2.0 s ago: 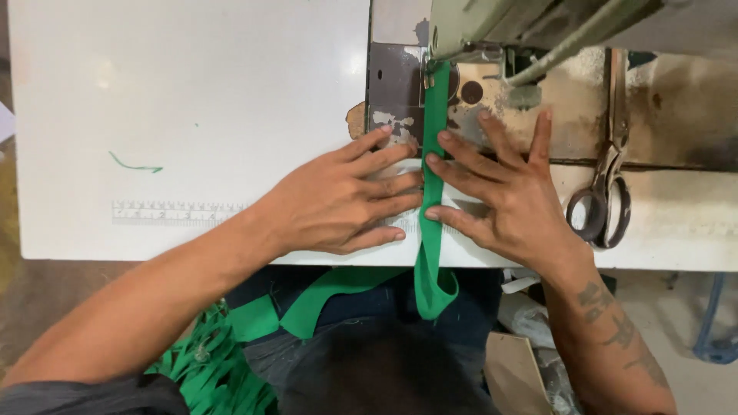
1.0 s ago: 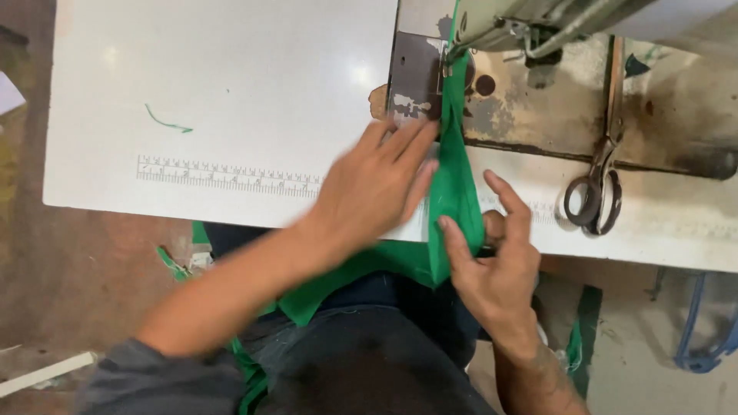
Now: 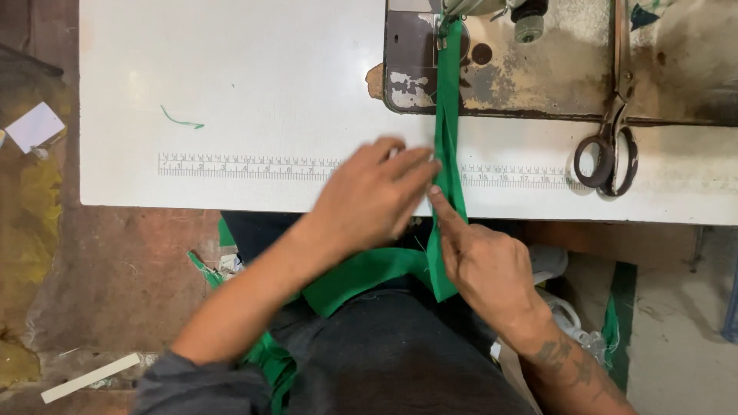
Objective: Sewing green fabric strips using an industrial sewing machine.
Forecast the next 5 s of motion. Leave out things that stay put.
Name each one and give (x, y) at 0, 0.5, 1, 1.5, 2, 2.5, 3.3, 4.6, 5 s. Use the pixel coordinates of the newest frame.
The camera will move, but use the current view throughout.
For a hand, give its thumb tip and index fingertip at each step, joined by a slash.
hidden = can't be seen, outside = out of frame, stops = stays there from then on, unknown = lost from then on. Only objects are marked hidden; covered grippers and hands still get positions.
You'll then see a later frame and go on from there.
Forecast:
green fabric strip: (447, 161) (447, 153) (447, 146) (449, 123) (450, 105) (468, 131) (440, 170) (448, 161) (446, 156)
left hand: (429, 189)/(438, 172) (425, 193)/(442, 157) (426, 203)/(439, 164) (431, 184)/(433, 139) (435, 140)/(439, 95) (404, 261)/(389, 202) (421, 236)/(412, 220) (428, 198)/(443, 160) (421, 202)/(444, 157)
right hand: (448, 231)/(432, 194) (457, 161)/(465, 110) (441, 179)/(443, 122) (434, 170)/(444, 103) (445, 125)/(447, 62) (485, 194)/(522, 145) (454, 241)/(493, 191) (471, 161)/(482, 108) (445, 173)/(450, 112)

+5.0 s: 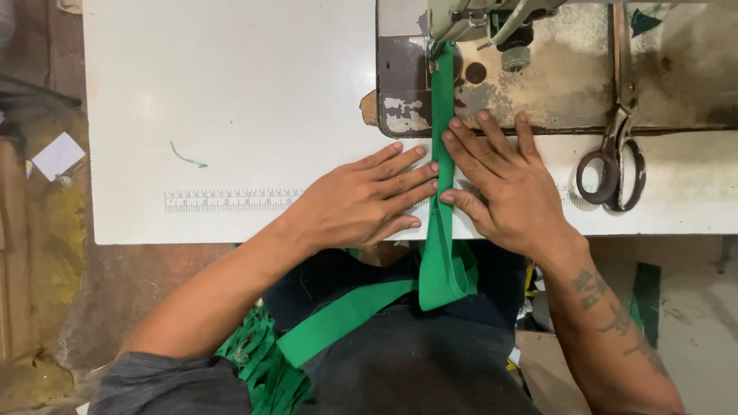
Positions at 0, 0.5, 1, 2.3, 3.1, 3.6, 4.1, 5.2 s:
green fabric strip: (443, 179) (445, 179) (444, 165) (443, 181) (445, 176) (442, 176) (444, 174) (446, 153)
left hand: (420, 225)/(441, 179) (423, 235)/(437, 192) (423, 235)/(434, 191) (434, 247)/(424, 213) (431, 202)/(438, 177) (425, 217)/(436, 181) (420, 221)/(437, 189) (417, 153)/(433, 122)
right hand: (444, 195)/(445, 135) (440, 201)/(441, 139) (436, 212)/(440, 146) (452, 225)/(474, 186) (449, 254)/(432, 215) (442, 180)/(438, 128) (442, 203)/(441, 142) (451, 137)/(455, 89)

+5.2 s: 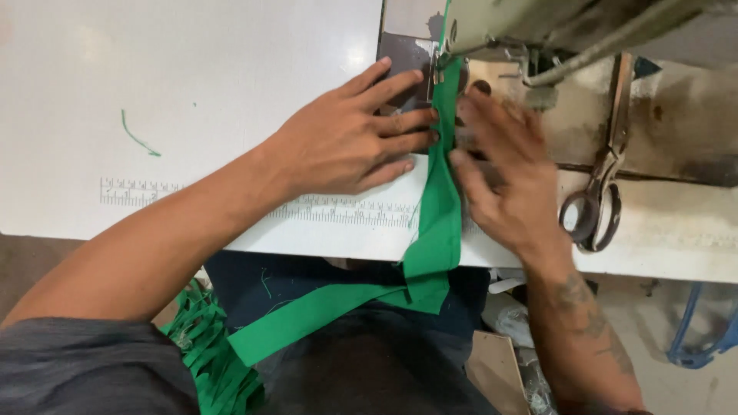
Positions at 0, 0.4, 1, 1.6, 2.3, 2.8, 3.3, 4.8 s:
green fabric strip: (442, 179) (445, 206) (437, 190) (430, 212) (434, 194) (438, 161) (441, 150) (433, 188)
left hand: (410, 174)/(431, 142) (414, 220)/(408, 194) (414, 285)/(420, 263) (408, 247)/(428, 208) (408, 268)/(423, 217) (412, 228)/(421, 177) (422, 181)/(433, 128) (411, 232)/(425, 205)
right hand: (449, 163)/(463, 113) (439, 256)/(488, 215) (433, 274)/(418, 241) (432, 318)/(433, 253) (414, 239)/(429, 171) (418, 208)/(433, 142) (435, 174)/(459, 113) (424, 272)/(412, 227)

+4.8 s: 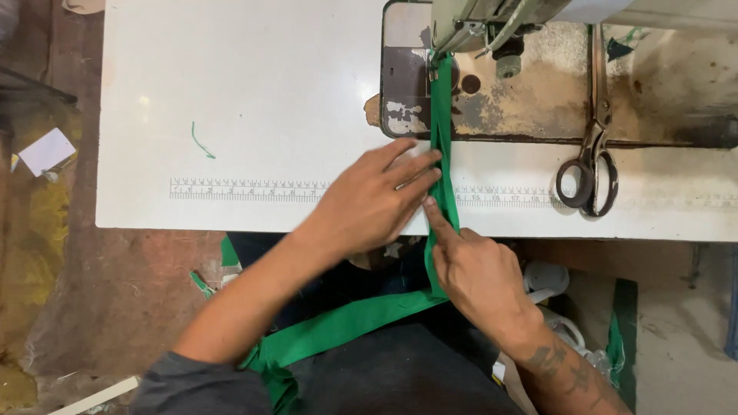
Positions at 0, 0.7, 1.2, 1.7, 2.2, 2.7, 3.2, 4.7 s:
green fabric strip: (442, 167) (441, 153) (443, 144) (443, 131) (440, 145) (440, 145) (440, 145) (442, 125)
green fabric strip: (346, 323) (346, 323) (346, 323) (346, 323) (312, 309) (316, 341) (296, 356) hidden
large metal scissors: (596, 135) (596, 135) (596, 135) (596, 135) (602, 152) (497, 236) hidden (627, 132)
left hand: (424, 202)/(435, 180) (419, 211)/(434, 179) (423, 204)/(434, 167) (421, 155)/(434, 126) (404, 273)/(386, 254) (426, 302)/(403, 316) (410, 274)/(391, 257) (426, 227)/(431, 215)
right hand: (442, 244)/(427, 204) (433, 194)/(433, 138) (433, 191)/(434, 132) (438, 146)/(435, 96) (605, 64)/(598, 83) (503, 259)/(515, 239) (510, 205)/(519, 190) (453, 209)/(441, 178)

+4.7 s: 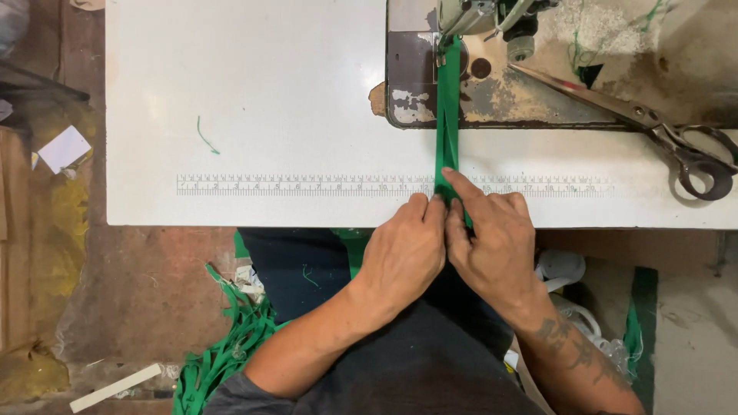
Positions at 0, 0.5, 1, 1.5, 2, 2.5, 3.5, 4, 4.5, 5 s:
green fabric strip: (447, 115) (447, 115) (447, 128) (447, 127) (448, 121) (447, 129) (448, 128) (447, 111) (445, 89) (446, 103)
left hand: (431, 221)/(437, 208) (439, 231)/(435, 214) (452, 263)/(431, 204) (429, 257)/(437, 210) (423, 255)/(437, 213) (421, 248)/(441, 213) (422, 249)/(445, 213) (418, 231)/(444, 192) (424, 190)/(443, 157) (416, 181)/(422, 147)
right hand: (459, 203)/(446, 171) (450, 207)/(439, 186) (456, 172)/(462, 116) (458, 164)/(457, 107) (456, 166)/(452, 110) (460, 161)/(454, 107) (448, 169)/(442, 117) (455, 159)/(439, 126) (463, 124)/(458, 93) (452, 157)/(470, 156)

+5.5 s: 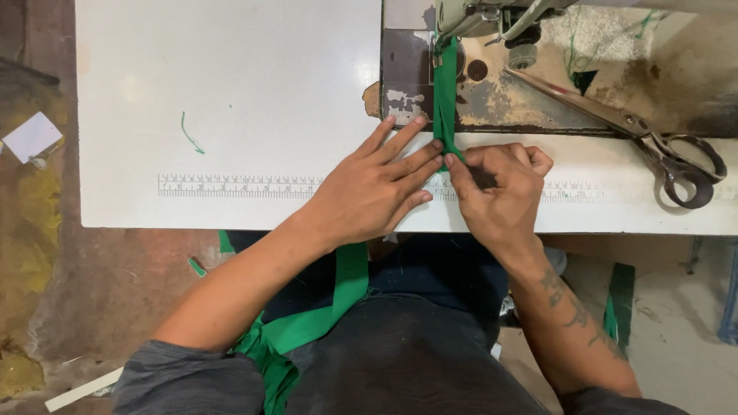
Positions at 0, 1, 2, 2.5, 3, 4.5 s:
green fabric strip: (445, 104) (455, 97) (432, 37) outside outside outside
green fabric strip: (331, 316) (331, 316) (331, 316) (331, 316) (331, 316) (486, 211)
left hand: (433, 198)/(446, 156) (425, 213)/(438, 173) unknown
right hand: (450, 160)/(460, 166) (443, 170)/(449, 170) (429, 177)/(433, 143) (426, 155)/(432, 102) (456, 159)/(466, 117) unknown

